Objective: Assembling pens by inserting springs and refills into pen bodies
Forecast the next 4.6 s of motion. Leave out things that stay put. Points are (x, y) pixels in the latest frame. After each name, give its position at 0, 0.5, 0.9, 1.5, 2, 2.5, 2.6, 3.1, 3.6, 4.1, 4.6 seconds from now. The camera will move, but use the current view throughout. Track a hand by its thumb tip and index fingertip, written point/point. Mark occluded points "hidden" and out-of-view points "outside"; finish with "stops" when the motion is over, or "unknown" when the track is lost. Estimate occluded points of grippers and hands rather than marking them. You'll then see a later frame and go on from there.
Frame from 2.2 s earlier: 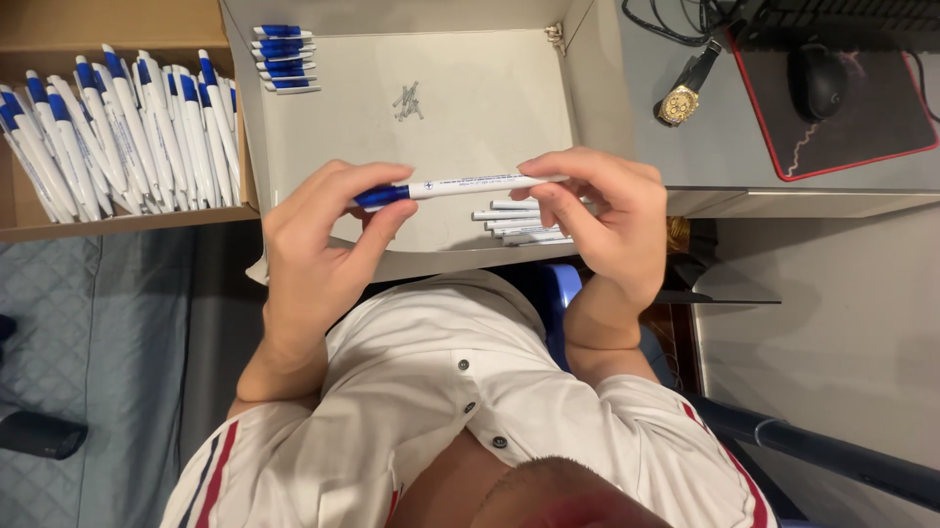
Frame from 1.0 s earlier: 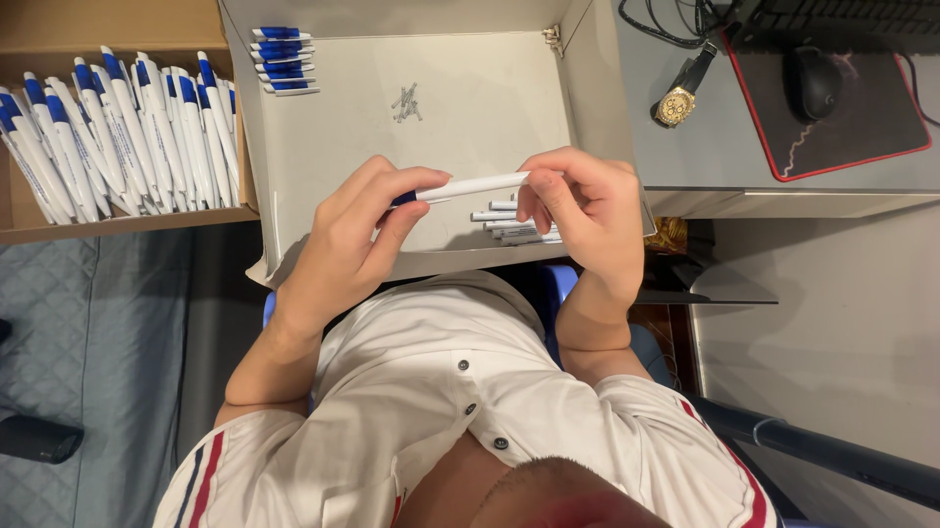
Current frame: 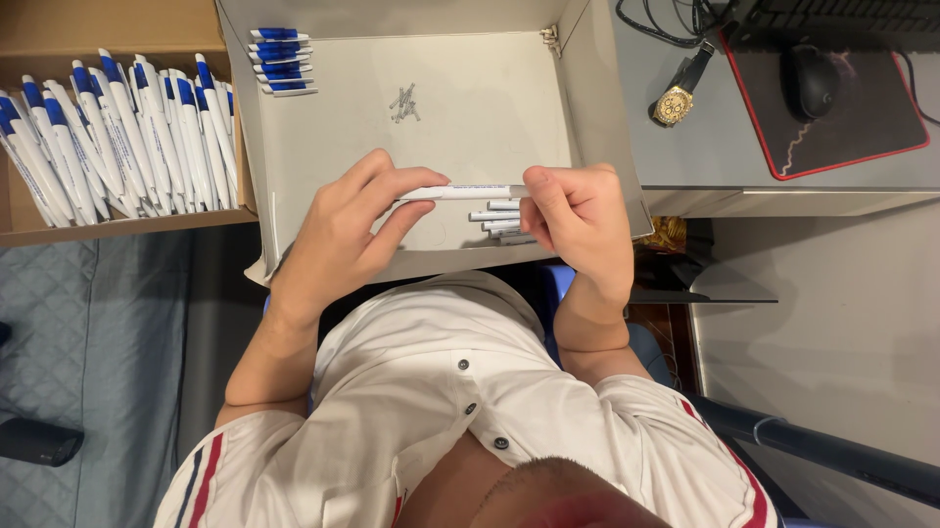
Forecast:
left hand: (429, 199)/(445, 180) (417, 197)/(434, 190) (416, 192)/(438, 187) (440, 209)/(448, 184) (444, 216)/(448, 196) (436, 206)/(437, 192) (434, 202)/(434, 188) (434, 199)/(433, 183) (436, 204)/(438, 181) (414, 205)/(449, 176) (420, 213)/(452, 168)
right hand: (530, 167)/(532, 236) (502, 201)/(508, 149) (523, 181)/(511, 173) (531, 176)/(518, 179) (536, 172)/(536, 217) (520, 201)/(529, 149) (516, 198)/(525, 150) (524, 183)/(516, 168) (527, 179)/(518, 168) (527, 179)/(517, 183) (543, 170)/(546, 227)

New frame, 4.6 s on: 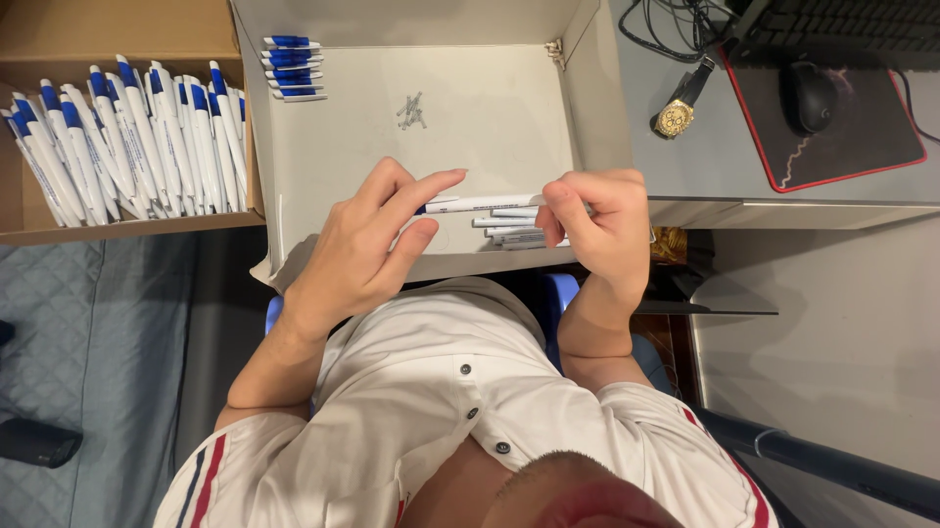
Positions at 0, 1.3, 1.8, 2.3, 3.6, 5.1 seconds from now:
white pen with blue top: (479, 202) (480, 176) (480, 184) (487, 167) (483, 177) (484, 180)
left hand: (427, 217)/(459, 173) (402, 182)/(421, 163) (407, 186)/(428, 178) (409, 187)/(405, 151) (404, 182)/(413, 170) (401, 176)/(416, 169)
right hand: (548, 176)/(549, 232) (541, 172)/(532, 165) (550, 169)/(547, 220) (559, 163)/(548, 177) (541, 172)/(537, 165) (543, 176)/(534, 173)

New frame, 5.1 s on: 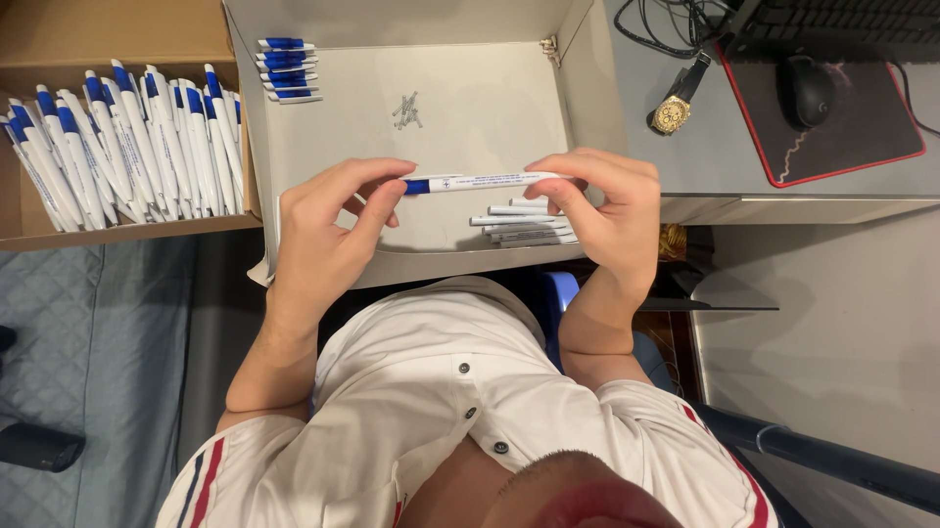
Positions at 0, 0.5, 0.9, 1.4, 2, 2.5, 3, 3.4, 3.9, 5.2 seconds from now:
white pen with blue top: (479, 180) (477, 178) (476, 174) (473, 178) (472, 183) (471, 185) (476, 178) (473, 182) (476, 185) (77, 178)
left hand: (395, 178)/(410, 171) (404, 184)/(406, 169) (410, 185)/(409, 167) (411, 192)/(412, 171) (410, 196)/(412, 178) (411, 196)/(413, 181) (415, 197)/(417, 173) (405, 189)/(413, 176) (404, 191)/(411, 171) outside/(31, 111)

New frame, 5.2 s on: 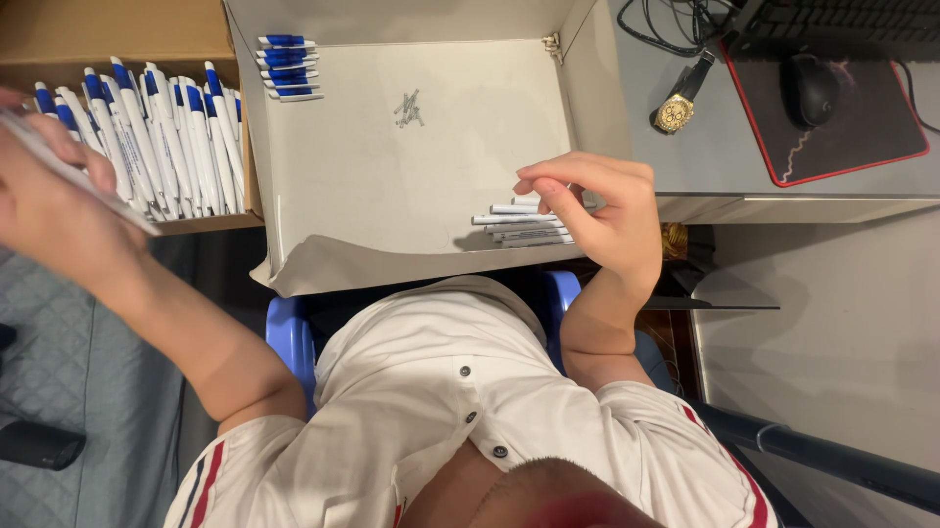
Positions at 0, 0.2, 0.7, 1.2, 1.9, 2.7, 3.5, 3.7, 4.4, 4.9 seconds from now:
white pen with blue top: (73, 173) (85, 140) (89, 125) (96, 135) (161, 106) (40, 159) (32, 158) stops
left hand: outside/(26, 105) (6, 77)/(64, 105) (22, 61)/(60, 80) (28, 63)/(42, 53) (157, 75)/(132, 56) (71, 107)/(23, 75) (73, 100)/(82, 63) (165, 134)/(205, 106) (353, 212)/(357, 211) (367, 267)/(360, 248)
right hand: (541, 174)/(524, 181) (541, 173)/(524, 180) (545, 172)/(526, 179) (543, 173)/(525, 178) (542, 174)/(524, 181) (537, 177)/(520, 184) (527, 185)/(513, 190) (519, 196)/(507, 198) (535, 192)/(532, 191) (546, 211)/(538, 196)

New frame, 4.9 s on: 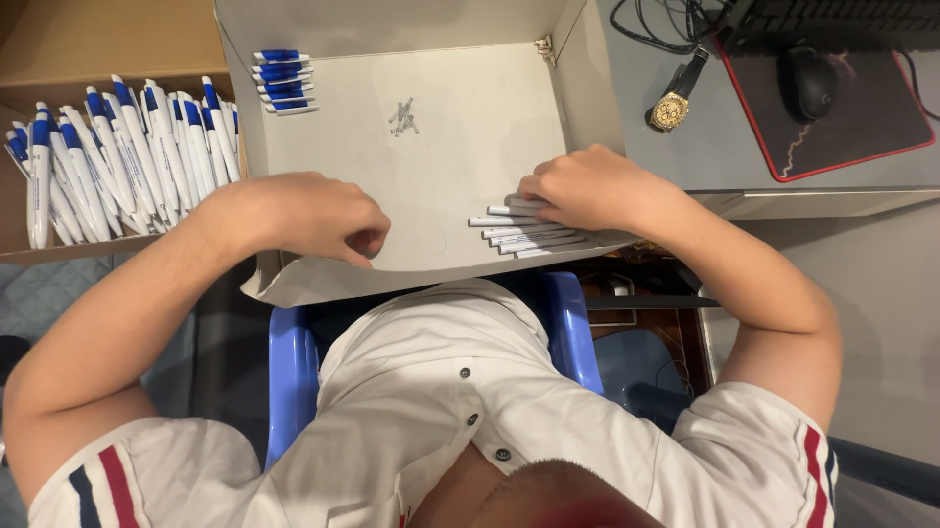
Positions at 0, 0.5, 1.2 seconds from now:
left hand: (365, 274)/(358, 256) (340, 259)/(343, 261) (325, 259)/(333, 260)

